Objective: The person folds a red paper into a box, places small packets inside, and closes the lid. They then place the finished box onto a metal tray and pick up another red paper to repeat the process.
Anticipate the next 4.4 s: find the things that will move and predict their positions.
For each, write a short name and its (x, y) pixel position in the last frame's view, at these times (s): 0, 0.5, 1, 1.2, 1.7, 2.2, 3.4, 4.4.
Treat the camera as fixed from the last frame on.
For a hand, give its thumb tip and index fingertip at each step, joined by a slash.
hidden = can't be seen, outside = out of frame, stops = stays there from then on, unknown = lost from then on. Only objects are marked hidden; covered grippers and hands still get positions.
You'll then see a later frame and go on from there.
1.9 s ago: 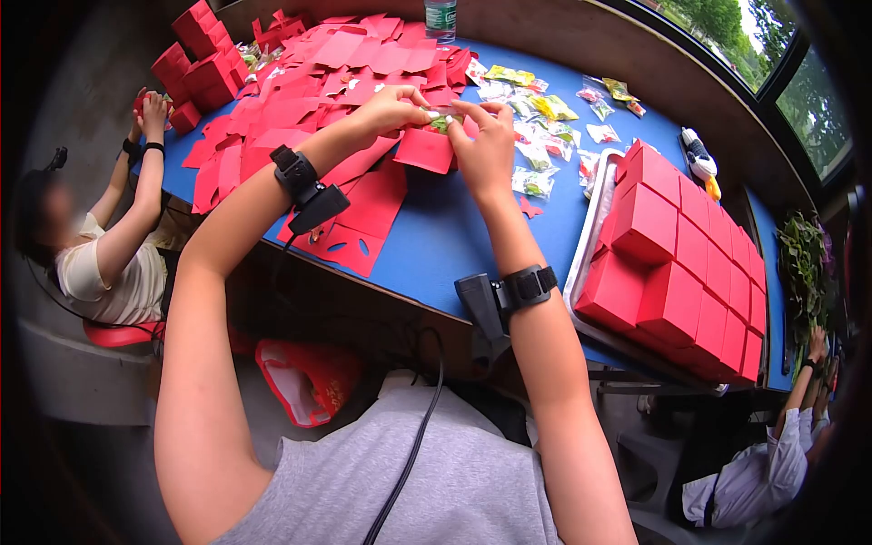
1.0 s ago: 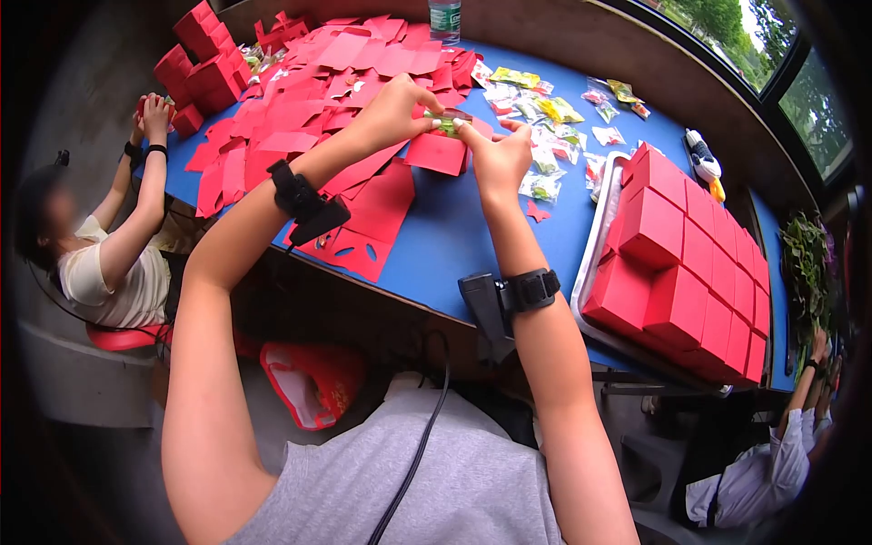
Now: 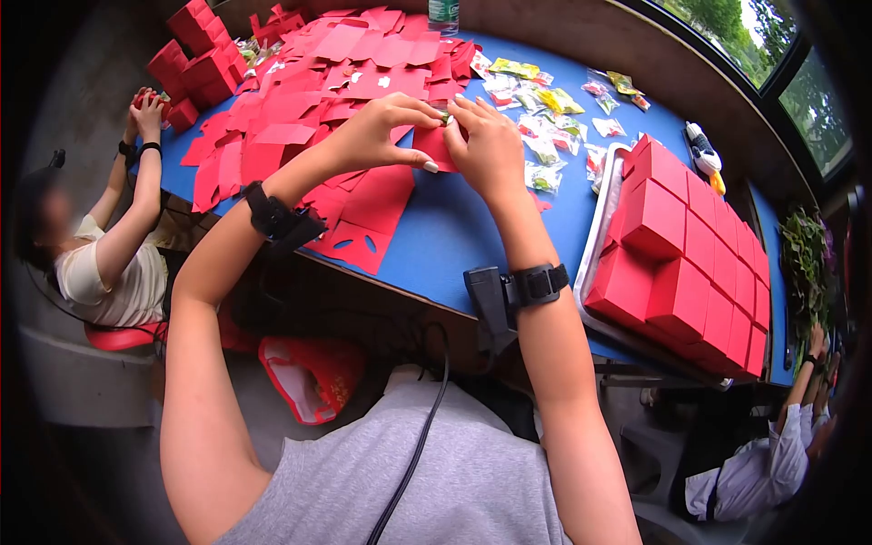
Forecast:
left hand: (424, 164)/(439, 125) (420, 122)/(426, 112) (440, 111)/(442, 104) (428, 108)/(434, 100) (424, 121)/(430, 111) (427, 122)/(422, 114) (445, 132)/(466, 81) (457, 152)/(471, 99)
right hand: (451, 122)/(451, 104) (447, 126)/(462, 104) (440, 131)/(466, 109) (440, 126)/(469, 103) (457, 116)/(452, 92) (455, 113)/(454, 108) (422, 164)/(459, 109) (424, 167)/(460, 114)

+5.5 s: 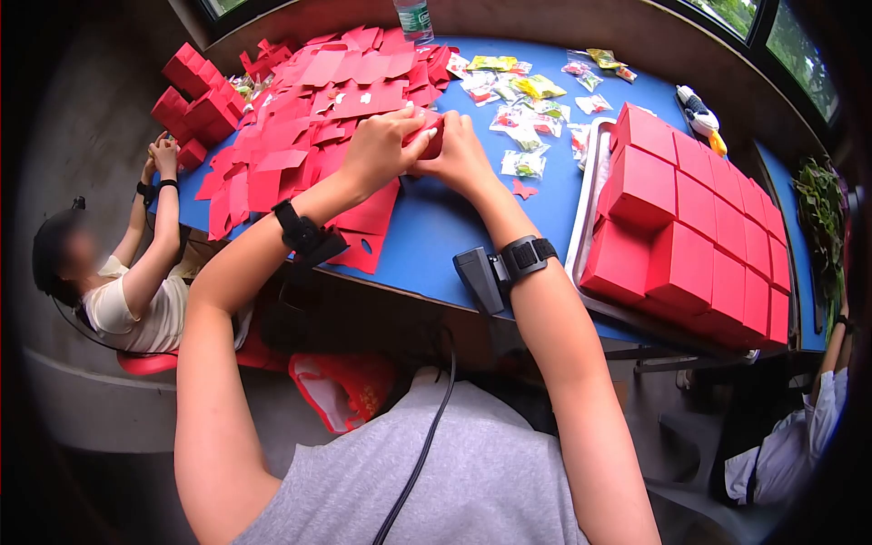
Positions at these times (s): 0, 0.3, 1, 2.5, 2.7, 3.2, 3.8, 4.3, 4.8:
red paper gift box: (428, 136) (430, 136) (580, 209) (633, 254) (634, 245) stops
left hand: (430, 136)/(423, 117) (427, 144)/(424, 118) (595, 176)/(584, 159) (609, 285)/(624, 181) (608, 280)/(619, 182) (445, 126)/(430, 85) (317, 77)/(304, 82) (306, 89)/(294, 89) (335, 23)/(319, 18)
right hand: (410, 169)/(442, 126) (411, 164)/(444, 124) (422, 156)/(441, 128) (420, 159)/(429, 142) (418, 159)/(428, 142) (423, 147)/(434, 131) (427, 144)/(436, 133) (425, 142)/(433, 133) (391, 194)/(397, 160)

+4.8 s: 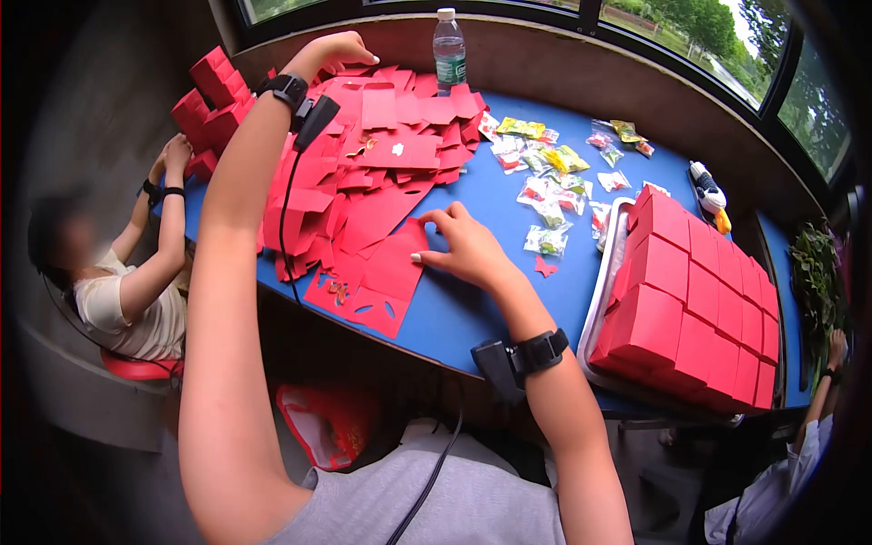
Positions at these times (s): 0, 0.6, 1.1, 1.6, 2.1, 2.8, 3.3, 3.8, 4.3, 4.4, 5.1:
red paper box blank: hidden (411, 88) (375, 25) (359, 25) (425, 161) (473, 203) (528, 161) (505, 173) (507, 178) (508, 173) (491, 173)
red paper box blank: hidden hidden (399, 60) (382, 46) (458, 146) (504, 107) (401, 142) stops
left hand: (377, 64)/(360, 54) (410, 86)/(398, 80) (372, 13)/(361, 14) (325, 16)/(328, 20) (391, 119)/(394, 129) (460, 136)/(469, 137) (511, 121)/(481, 89) (487, 145)/(508, 148) (509, 172)/(514, 135) (501, 155)/(507, 129) (474, 128)/(483, 134)
right hand: (418, 257)/(426, 222) (442, 233)/(446, 214) (441, 232)/(445, 217) (434, 229)/(445, 211) (483, 181)/(474, 174) (472, 194)/(485, 160) (548, 164)/(548, 129) (482, 191)/(533, 134) (475, 196)/(529, 149) (476, 190)/(539, 150) (472, 198)/(518, 155)

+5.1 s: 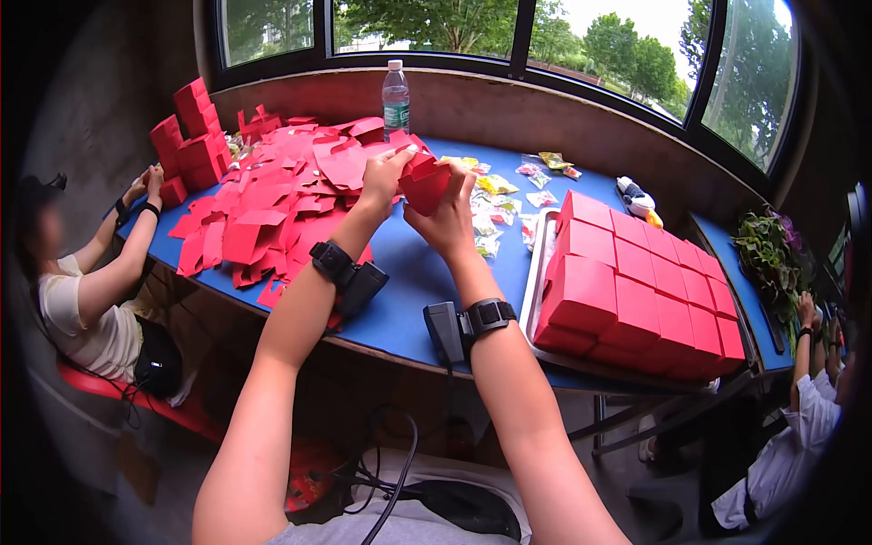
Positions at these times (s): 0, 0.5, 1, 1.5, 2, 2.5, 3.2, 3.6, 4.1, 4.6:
red paper box blank: (425, 183) (420, 181) (427, 178) (429, 177) (430, 188) (430, 194) (434, 190) (440, 184) (444, 183) (452, 177)
left hand: (410, 147)/(419, 154) (417, 152)/(413, 158) (416, 144)/(418, 152) (421, 145)/(426, 158) (425, 149)/(437, 143) (419, 158)/(433, 158) (435, 171)/(440, 162) (439, 176)/(439, 170) (440, 175)/(441, 169) (445, 163)/(443, 148)
right hand: (409, 203)/(445, 161) (414, 210)/(433, 154) (412, 189)/(432, 161) (433, 175)/(450, 150) (407, 188)/(438, 158) (416, 178)/(456, 154) (410, 189)/(452, 160) (409, 190)/(454, 160) (411, 188)/(456, 160) (426, 173)/(467, 159)

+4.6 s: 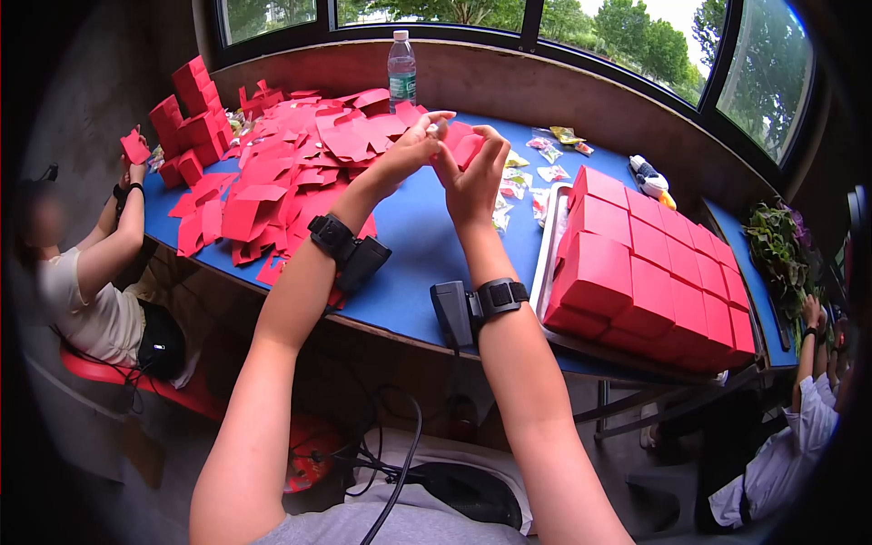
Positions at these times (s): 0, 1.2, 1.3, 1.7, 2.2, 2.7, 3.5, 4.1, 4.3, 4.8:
red paper box blank: (461, 147) (446, 172) (437, 163) (406, 190) (405, 194) (402, 203) (395, 201) (392, 197) (391, 197) (384, 193)
bunch of yellow candy packets: (515, 159) (515, 159) (515, 159) (515, 159) (515, 159) (515, 159) (494, 160) (468, 135) (475, 134) (566, 97)
left hand: (453, 132)/(451, 118) (428, 202)/(470, 149) (430, 195)/(456, 143) (414, 215)/(422, 171) (413, 228)/(408, 159) (382, 181)/(413, 125) (499, 168)/(503, 147) (456, 142)/(464, 127) (472, 146)/(465, 126) (579, 91)/(564, 93)
right hand: (433, 142)/(477, 129) (450, 155)/(426, 168) (451, 154)/(426, 177) (404, 154)/(404, 134) (392, 190)/(416, 168) (389, 222)/(392, 178) (388, 225)/(389, 176) (389, 222)/(388, 176) (387, 225)/(389, 171) (369, 227)/(372, 175)

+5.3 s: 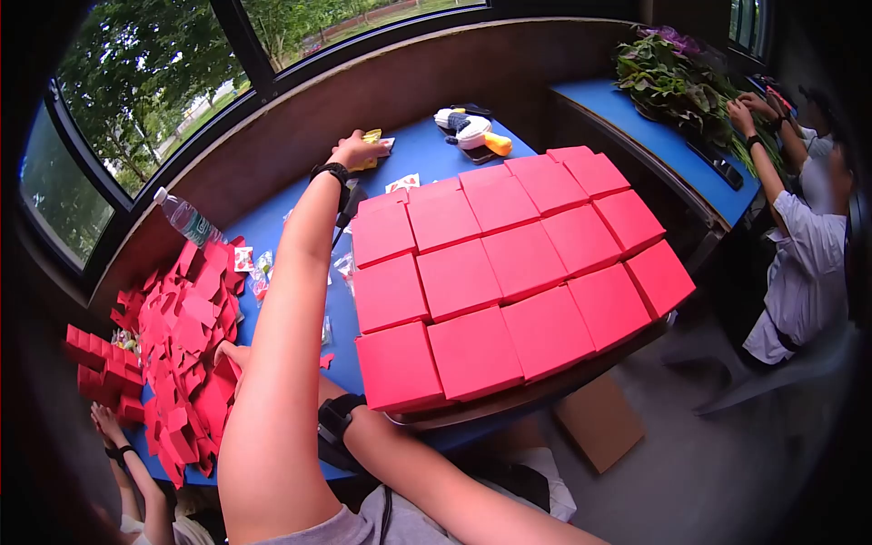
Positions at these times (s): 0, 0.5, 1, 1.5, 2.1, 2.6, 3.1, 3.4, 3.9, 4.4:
red paper box blank: (226, 375) (226, 370) (231, 379) (239, 359) (242, 362) (240, 364) (242, 359) (237, 356) (231, 358) (230, 358)
bunch of yellow candy packets: (367, 147) (349, 164) (177, 270) (172, 328) (208, 362) (208, 349) (206, 324) (210, 350) (210, 359) (206, 364)
left hand: (387, 150)/(363, 137) (368, 157)/(359, 153) (189, 257)/(182, 229) (181, 304)/(158, 288) (232, 378)/(209, 334) (223, 351)/(212, 322) (224, 315)/(206, 293) (221, 337)/(206, 311) (204, 346)/(203, 334) (199, 351)/(205, 346)
right hand: (236, 389)/(221, 351) (236, 393)/(229, 369) (232, 400)/(218, 355) (233, 380)/(234, 325) (231, 369)/(233, 322) (229, 379)/(236, 327) (229, 372)/(239, 325) (229, 375)/(237, 326) (231, 382)/(231, 327) (229, 382)/(227, 324)

